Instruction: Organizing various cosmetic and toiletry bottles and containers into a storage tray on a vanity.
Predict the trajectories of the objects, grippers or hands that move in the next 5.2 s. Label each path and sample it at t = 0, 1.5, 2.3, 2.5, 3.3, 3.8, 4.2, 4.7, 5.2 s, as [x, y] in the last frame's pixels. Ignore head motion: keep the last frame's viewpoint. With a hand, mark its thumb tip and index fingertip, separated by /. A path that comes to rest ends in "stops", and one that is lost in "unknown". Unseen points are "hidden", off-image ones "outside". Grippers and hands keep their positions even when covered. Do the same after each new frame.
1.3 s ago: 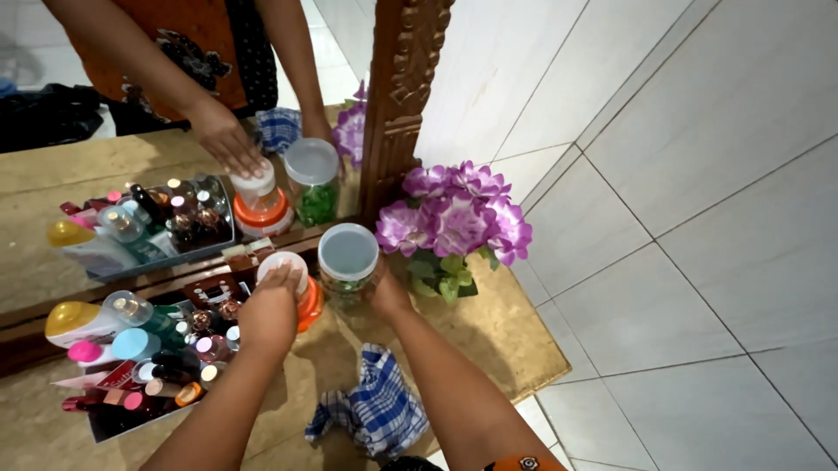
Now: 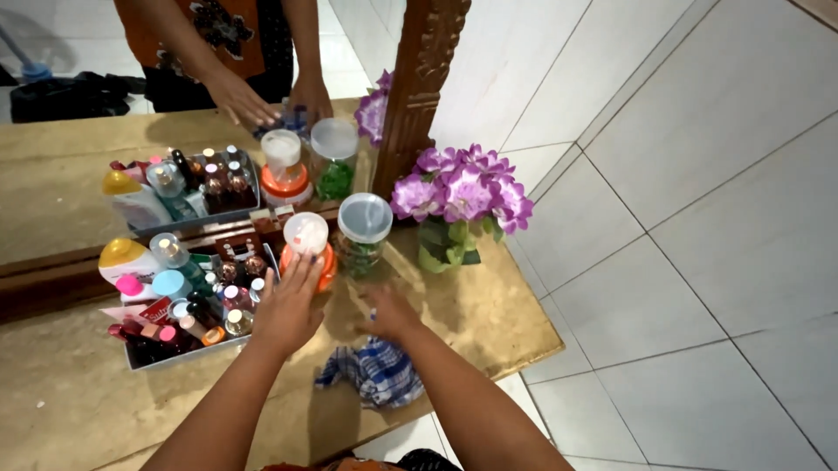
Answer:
blue and white checked cloth: [375, 373] outside outside outside hidden hidden hidden hidden hidden
left hand: [319, 315]/[318, 259] outside outside outside outside unknown
right hand: [356, 330]/[361, 293] outside outside outside unknown

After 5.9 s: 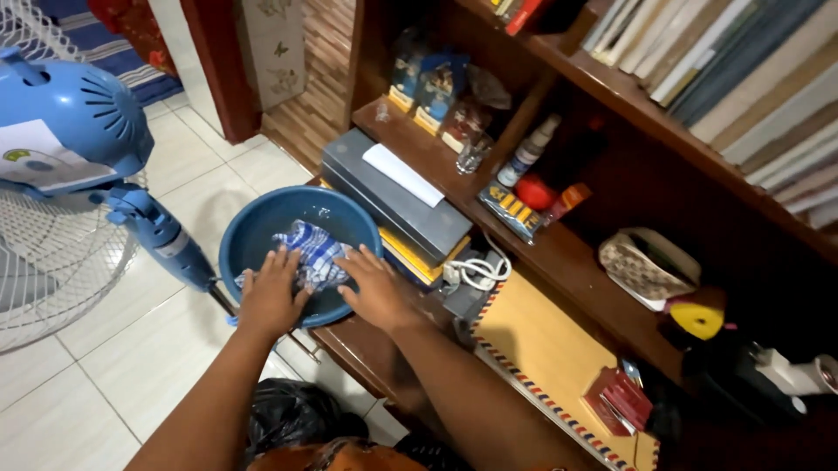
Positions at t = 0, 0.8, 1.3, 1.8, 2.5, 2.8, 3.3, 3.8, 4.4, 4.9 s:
wooden paddle hairbrush: [597, 462] [597, 462] [597, 462] [597, 462] [597, 462] [595, 406] [581, 413] [585, 438] [572, 450] outside
left hand: [309, 291]/[296, 249] [333, 318]/[330, 265] [412, 352]/[426, 299] [486, 384]/[511, 339] [514, 414]/[545, 381] [509, 409]/[538, 378] [511, 404]/[542, 371] [506, 423]/[546, 381] [503, 422]/[534, 401] outside/[535, 463]
right hand: [341, 288]/[337, 258] [371, 319]/[374, 284] [459, 370]/[474, 335] [536, 419]/[559, 390] [540, 432]/[570, 408] [528, 432]/[555, 408] [525, 428]/[546, 403] [543, 454]/[551, 421] [547, 459]/[553, 436] outside

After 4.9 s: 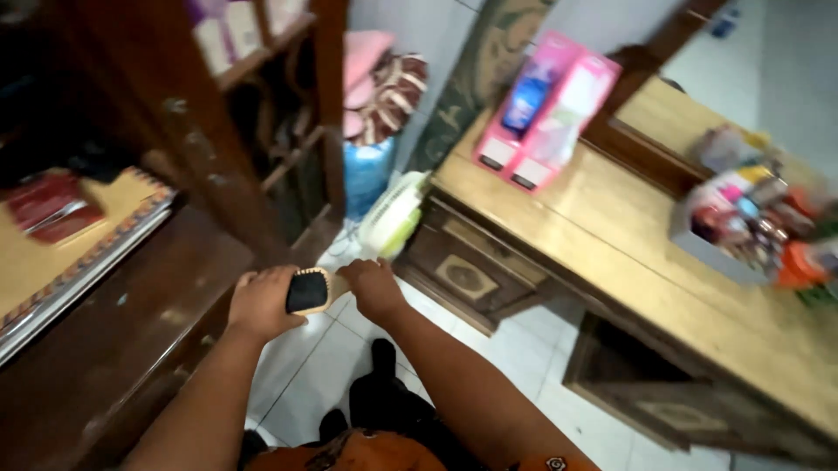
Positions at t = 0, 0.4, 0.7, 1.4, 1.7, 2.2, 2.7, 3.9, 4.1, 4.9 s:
wooden paddle hairbrush: [318, 289] [417, 285] [510, 279] [654, 293] [676, 286] [716, 279] [747, 295] [722, 306] [719, 306] [715, 309]
left hand: [302, 322]/[296, 272] [387, 313]/[390, 264] [464, 301]/[479, 250] [604, 304]/[622, 271] [619, 289]/[653, 267] [665, 281]/[698, 260] [697, 294]/[723, 275] [691, 308]/[713, 286] stops
right hand: [359, 289]/[339, 278] [441, 291]/[426, 272] [506, 295]/[505, 273] [644, 319]/[639, 299] [675, 317]/[668, 300] [715, 312]/[707, 300] [756, 321]/[751, 313] [736, 332]/[729, 323] stops

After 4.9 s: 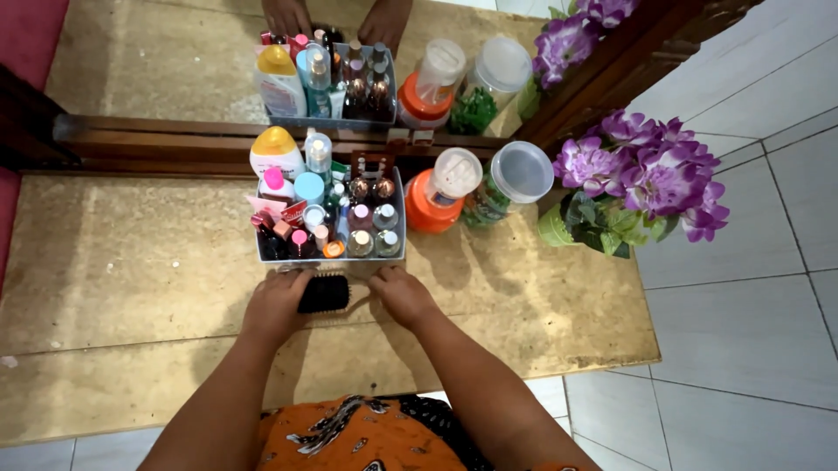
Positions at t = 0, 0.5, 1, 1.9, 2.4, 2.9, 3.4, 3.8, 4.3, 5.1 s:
wooden paddle hairbrush: [335, 292] [333, 288] [334, 291] [315, 282] [326, 270] [326, 270] hidden hidden hidden hidden
left hand: [305, 316]/[312, 270] [301, 306]/[308, 269] [300, 317]/[310, 272] [247, 314]/[219, 289] [82, 425]/[10, 380] outside outside outside outside unknown
right hand: [380, 293]/[373, 287] [379, 289]/[373, 283] [380, 293]/[375, 287] [306, 293]/[310, 282] [138, 371]/[106, 343] outside outside outside outside unknown

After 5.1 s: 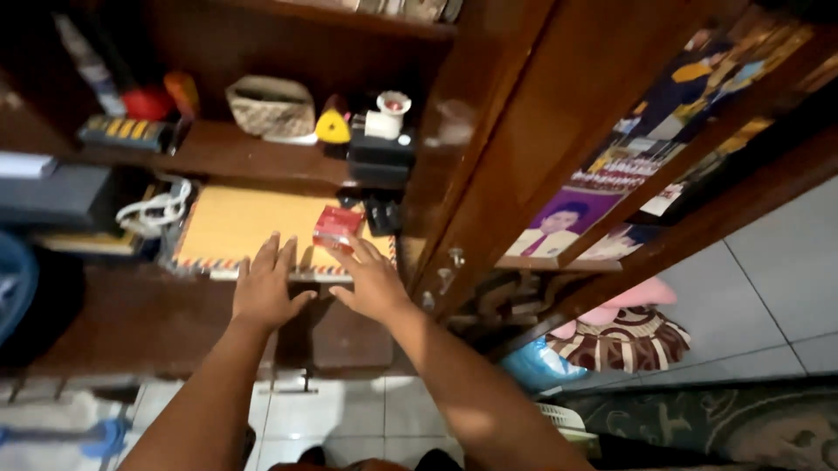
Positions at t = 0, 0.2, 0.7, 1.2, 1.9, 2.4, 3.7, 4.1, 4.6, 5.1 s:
small red cosmetic box: [338, 228] [338, 228] [283, 257] [286, 263] [277, 268] [288, 276] [429, 374] [514, 431] outside outside
left hand: [312, 297]/[291, 236] [288, 283]/[274, 226] [269, 289]/[271, 230] [277, 284]/[275, 238] [268, 297]/[269, 234] [278, 303]/[277, 251] [408, 396]/[423, 341] [486, 446]/[515, 393] outside outside
right hand: [333, 292]/[329, 248] [316, 282]/[312, 236] [288, 294]/[292, 235] [293, 293]/[297, 241] [282, 299]/[285, 242] [293, 304]/[297, 246] [431, 416]/[448, 356] outside/[544, 425] outside outside

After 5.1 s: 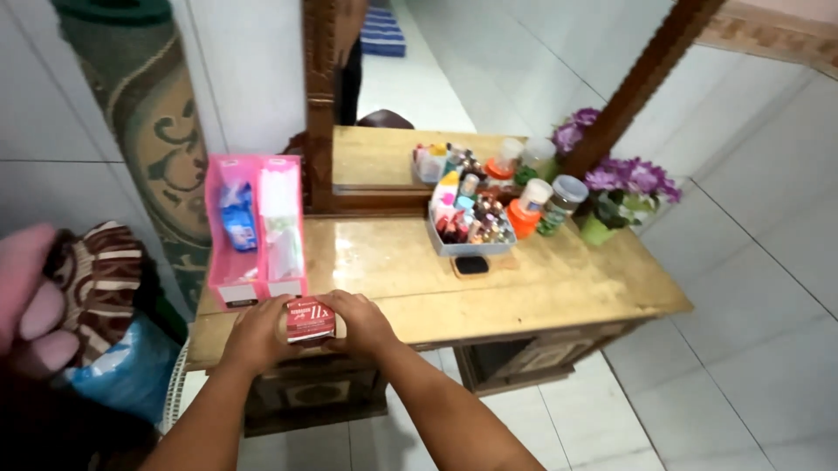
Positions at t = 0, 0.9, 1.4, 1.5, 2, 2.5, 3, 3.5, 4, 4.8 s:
small red cosmetic box: [310, 321] [418, 315] [470, 279] [477, 270] [519, 257] [532, 238] [529, 220] [544, 198] [535, 194] [524, 184]
left hand: [303, 347]/[290, 297] [403, 344]/[405, 288] [455, 305]/[458, 254] [461, 294]/[464, 246] [503, 278]/[505, 235] [515, 256]/[521, 218] [515, 239]/[514, 205] [533, 215]/[529, 185] [530, 209]/[520, 181] [523, 198]/[508, 171]
right hand: [326, 348]/[315, 299] [421, 345]/[434, 296] [475, 303]/[491, 259] [482, 293]/[505, 251] [522, 274]/[545, 243] [535, 257]/[554, 229] [528, 236]/[550, 209] [568, 215]/[566, 186] [554, 203]/[563, 177] [551, 200]/[555, 178]

